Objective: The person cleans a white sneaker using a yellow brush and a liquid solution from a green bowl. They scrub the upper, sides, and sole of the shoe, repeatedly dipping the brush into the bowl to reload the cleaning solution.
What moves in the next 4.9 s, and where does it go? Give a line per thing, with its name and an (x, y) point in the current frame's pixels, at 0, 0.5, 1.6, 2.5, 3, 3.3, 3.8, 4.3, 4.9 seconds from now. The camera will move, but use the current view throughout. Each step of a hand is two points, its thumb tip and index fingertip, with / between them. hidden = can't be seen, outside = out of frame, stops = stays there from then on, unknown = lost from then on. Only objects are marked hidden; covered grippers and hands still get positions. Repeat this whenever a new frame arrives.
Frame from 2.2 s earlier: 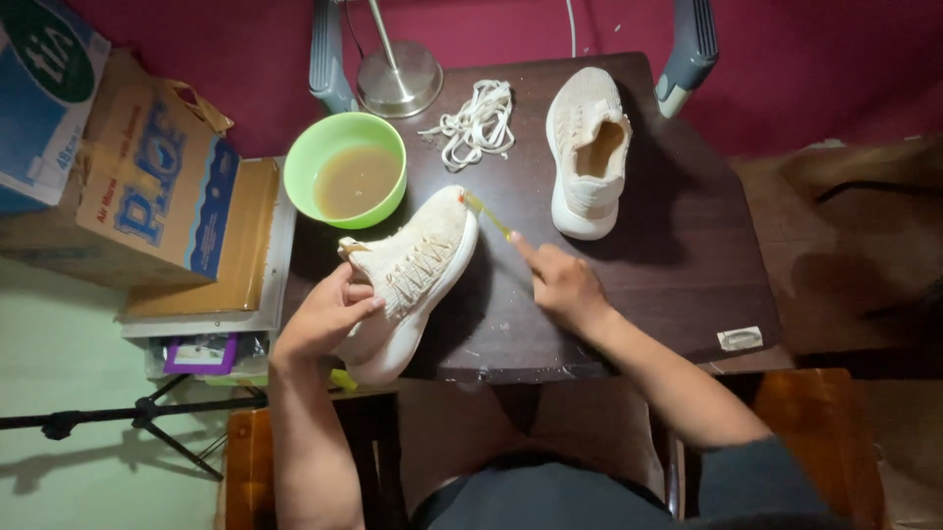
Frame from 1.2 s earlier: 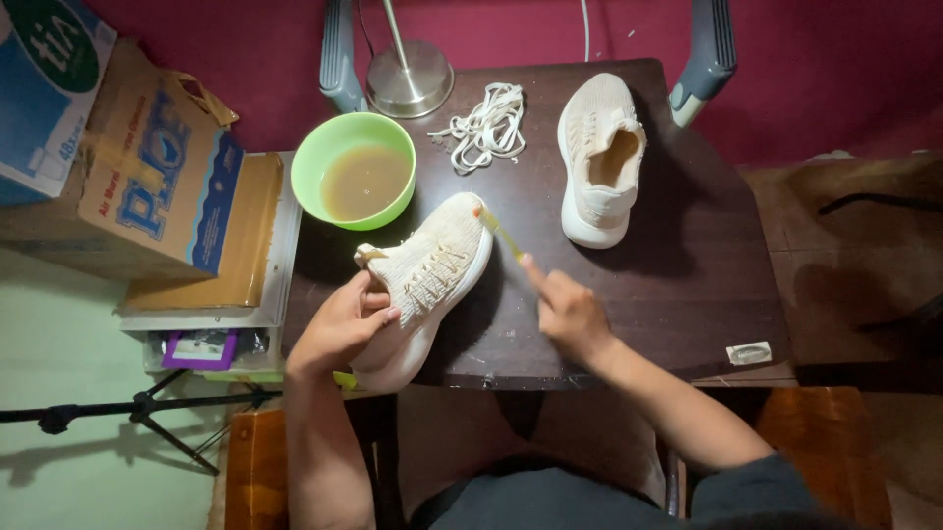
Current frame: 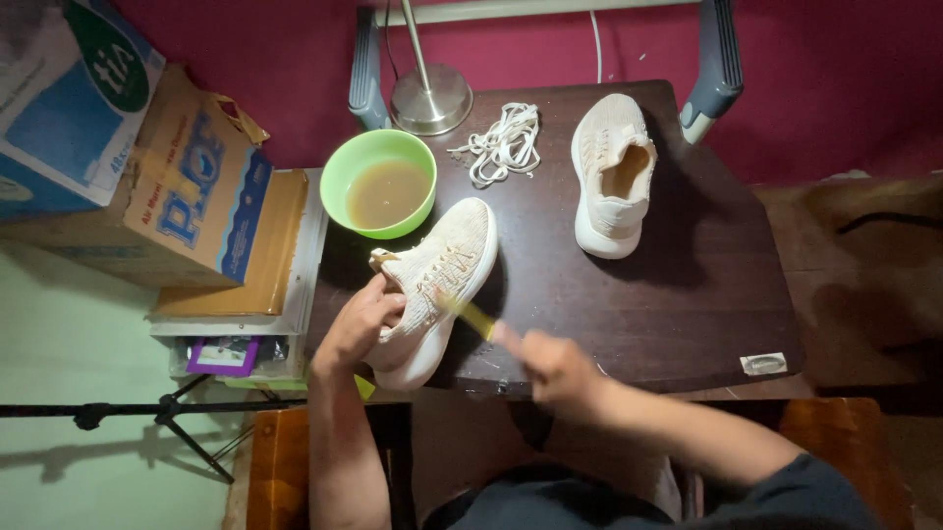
yellow toothbrush: (477, 318) (478, 312) (473, 300) (425, 356) (431, 358) (449, 347) (464, 310) (491, 260) (425, 356)
left hand: (402, 295)/(407, 273) (387, 275)/(406, 287) (350, 267)/(422, 267) (336, 264)/(414, 260) (350, 263)/(401, 274) (354, 258)/(394, 281) (358, 251)/(408, 266) (385, 312)/(383, 331) (355, 323)/(383, 331)
right hand: (538, 347)/(500, 319) (533, 356)/(504, 316) (505, 344)/(475, 307) (489, 383)/(457, 349) (489, 393)/(461, 363) (492, 377)/(464, 352) (508, 352)/(485, 318) (530, 295)/(504, 269) (478, 389)/(452, 361)

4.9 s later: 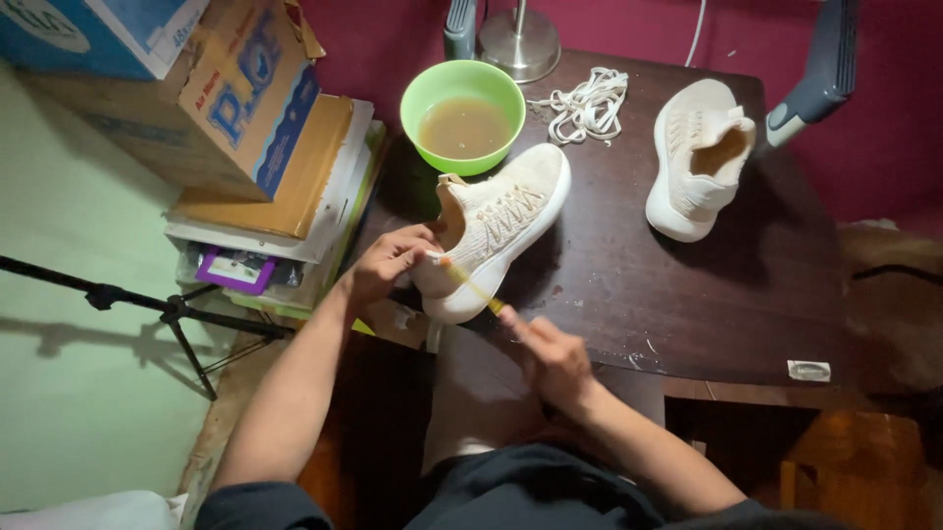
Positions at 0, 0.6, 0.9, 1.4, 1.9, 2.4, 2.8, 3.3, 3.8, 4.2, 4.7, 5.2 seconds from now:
yellow toothbrush: (483, 294) (508, 283) (474, 322) (485, 320) (517, 295) (521, 282) (481, 312) (485, 307) (475, 318) (496, 292) (483, 320) (521, 290)
left hand: (425, 244)/(444, 261) (423, 249)/(441, 261) (429, 251)/(447, 260) (433, 253)/(451, 263) (435, 250)/(452, 265) (435, 245)/(450, 264) (434, 243)/(448, 267) (432, 242)/(447, 266) (431, 246)/(447, 264) (433, 243)/(451, 263) (439, 252)/(457, 240) (440, 253)/(458, 265)
right hand: (531, 337)/(511, 304) (537, 340)/(519, 309) (523, 352)/(502, 326) (533, 347)/(504, 328) (552, 337)/(525, 317) (546, 325)/(521, 301) (538, 329)/(513, 304) (539, 334)/(514, 304) (536, 341)/(506, 316) (542, 333)/(513, 309) (537, 352)/(506, 333) (566, 333)/(538, 303)

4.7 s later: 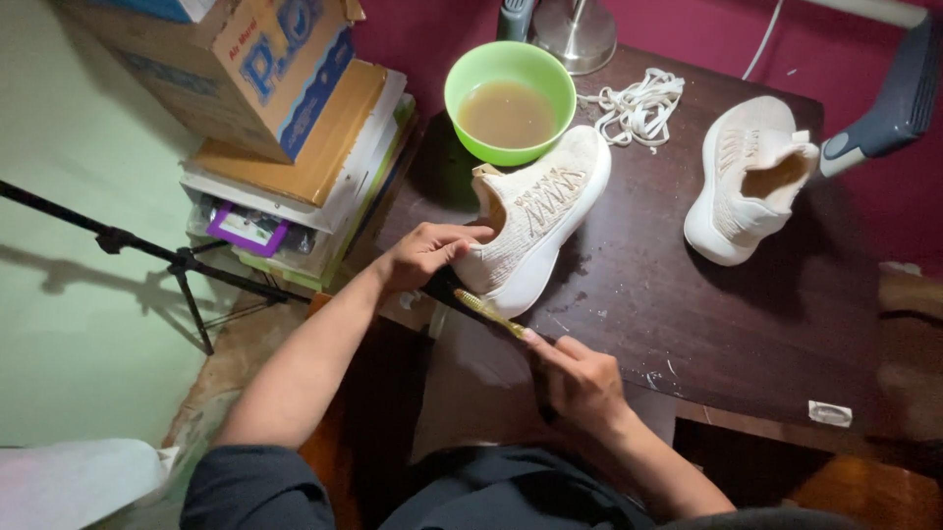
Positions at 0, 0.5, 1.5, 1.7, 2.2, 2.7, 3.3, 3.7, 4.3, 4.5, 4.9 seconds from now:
white knit sneaker: (532, 219) (539, 234) (537, 239) (538, 239) (535, 240) (541, 241) (505, 288) (464, 301) (501, 317) (509, 309) (492, 256)
yellow toothbrush: (504, 322) (548, 297) (576, 286) (590, 253) (583, 239) (606, 216) (717, 290) (635, 214) (525, 125) (536, 108) (550, 113)
left hand: (470, 247)/(488, 236) (472, 249)/(486, 263) (472, 250)/(484, 265) (472, 249)/(484, 265) (475, 255)/(484, 265) (483, 283)/(488, 274) (477, 347)/(469, 273) (421, 292)/(422, 234) (508, 354)/(529, 336) (510, 348)/(525, 323) (457, 279)/(455, 236)
right hand: (556, 363)/(527, 339) (588, 348)/(565, 314) (623, 319)/(592, 298) (615, 312)/(587, 290) (621, 296)/(600, 303) (635, 278)/(611, 251) (709, 338)/(723, 307) (645, 266)/(640, 217) (535, 140)/(542, 140) (556, 142)/(543, 116) (575, 164)/(564, 123)

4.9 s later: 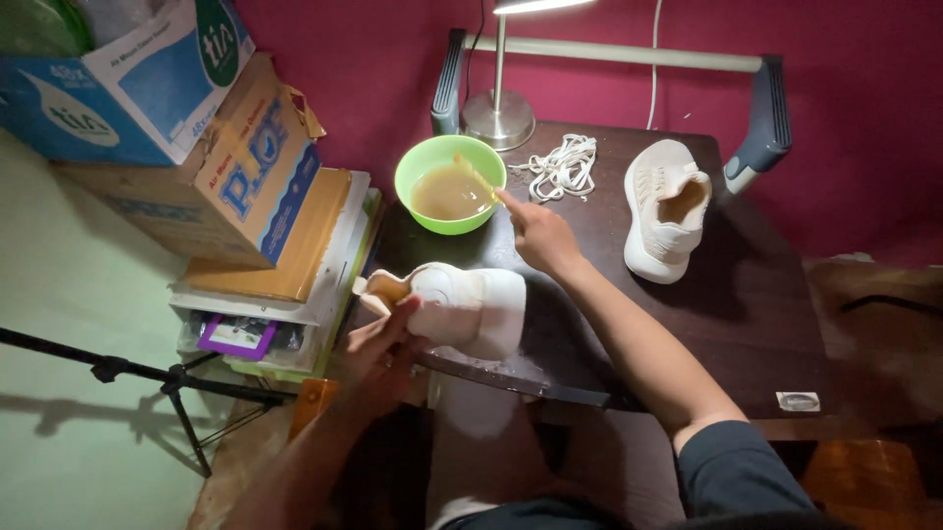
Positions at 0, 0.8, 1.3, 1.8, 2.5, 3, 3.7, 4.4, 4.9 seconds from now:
white knit sneaker: (449, 309) (457, 322) (466, 319) (469, 331) (465, 362) (429, 352) (417, 341) (433, 334) (457, 322)
yellow toothbrush: (485, 183) (489, 185) (547, 311) (533, 333) (553, 363) (503, 354) (504, 326) (527, 330) (519, 336)
left hand: (424, 336)/(414, 298) (455, 280)/(467, 245) (455, 288)/(456, 233) (457, 306)/(429, 242) (428, 328)/(430, 272) (429, 331)/(387, 295) (357, 308)/(364, 257) (390, 314)/(398, 276) (446, 308)/(454, 249)
right hand: (516, 219)/(499, 188) (520, 221)/(503, 193) (596, 360)/(568, 318) (585, 360)/(563, 325) (601, 374)/(574, 352) (541, 396)/(527, 367) (531, 385)/(521, 353) (558, 370)/(543, 342) (586, 352)/(551, 328)

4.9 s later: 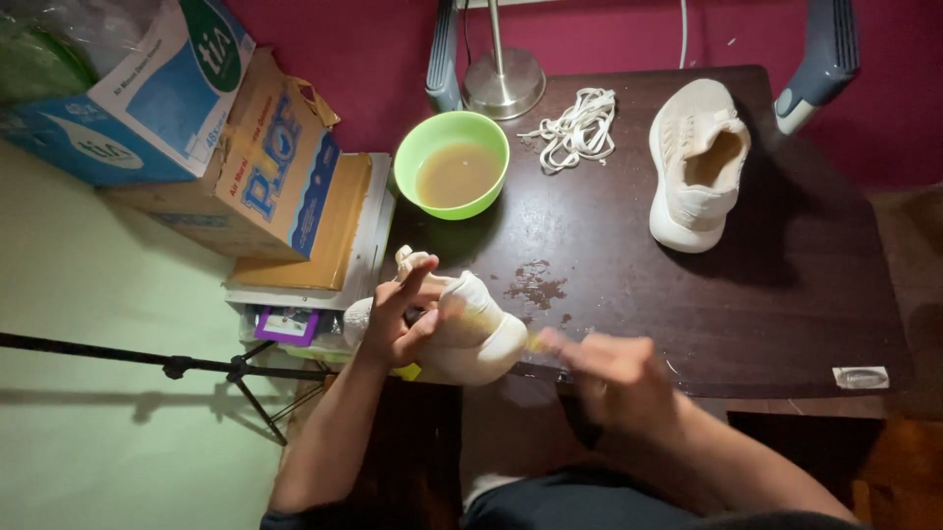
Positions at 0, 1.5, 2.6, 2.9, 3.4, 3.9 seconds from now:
white knit sneaker: (446, 327) (465, 308) (481, 324) (477, 317) (482, 324) (482, 332)
yellow toothbrush: (516, 334) (527, 310) (555, 334) (569, 350) (553, 340) (554, 306)
left hand: (436, 312)/(435, 253) (456, 323)/(435, 265) (454, 335)/(455, 284) (455, 333)/(458, 281) (460, 340)/(462, 283) (453, 347)/(456, 293)
right hand: (589, 347)/(548, 325) (573, 346)/(550, 323) (598, 366)/(575, 332) (632, 385)/(606, 355) (609, 366)/(586, 338) (599, 355)/(572, 319)

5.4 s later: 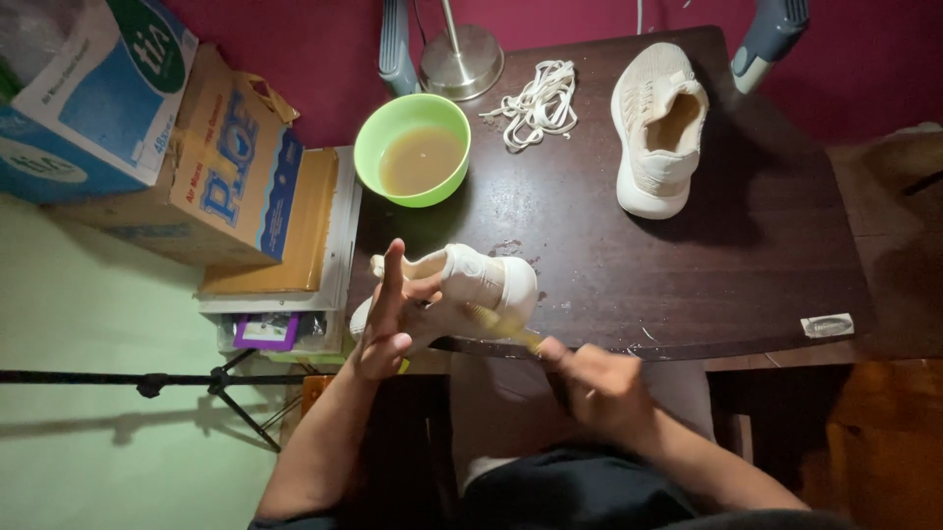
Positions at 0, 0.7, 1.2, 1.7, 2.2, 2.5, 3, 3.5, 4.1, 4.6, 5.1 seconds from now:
white knit sneaker: (454, 297) (454, 319) (448, 324) (448, 328) (456, 314) (436, 280) (364, 269) (368, 306) (385, 336) (398, 334) (412, 331)
yellow toothbrush: (522, 334) (551, 276) (546, 276) (563, 280) (550, 264) (573, 249) (556, 235) (432, 139) (431, 160) (449, 149) (442, 151)
left hand: (405, 335)/(390, 241) (433, 356)/(403, 253) (438, 351)/(403, 261) (467, 347)/(434, 270) (446, 336)/(408, 272) (378, 309)/(357, 252) (269, 306)/(265, 260) (278, 314)/(292, 290) (336, 344)/(340, 345) (351, 347)/(347, 348) (363, 356)/(356, 367)
right hand: (570, 361)/(544, 342) (591, 335)/(557, 307) (592, 331)/(561, 303) (604, 330)/(577, 301) (588, 309)/(567, 279) (606, 292)/(592, 264) (584, 268)/(571, 240) (463, 158)/(445, 139) (454, 167)/(461, 165) (487, 170)/(463, 151) (485, 175)/(461, 159)

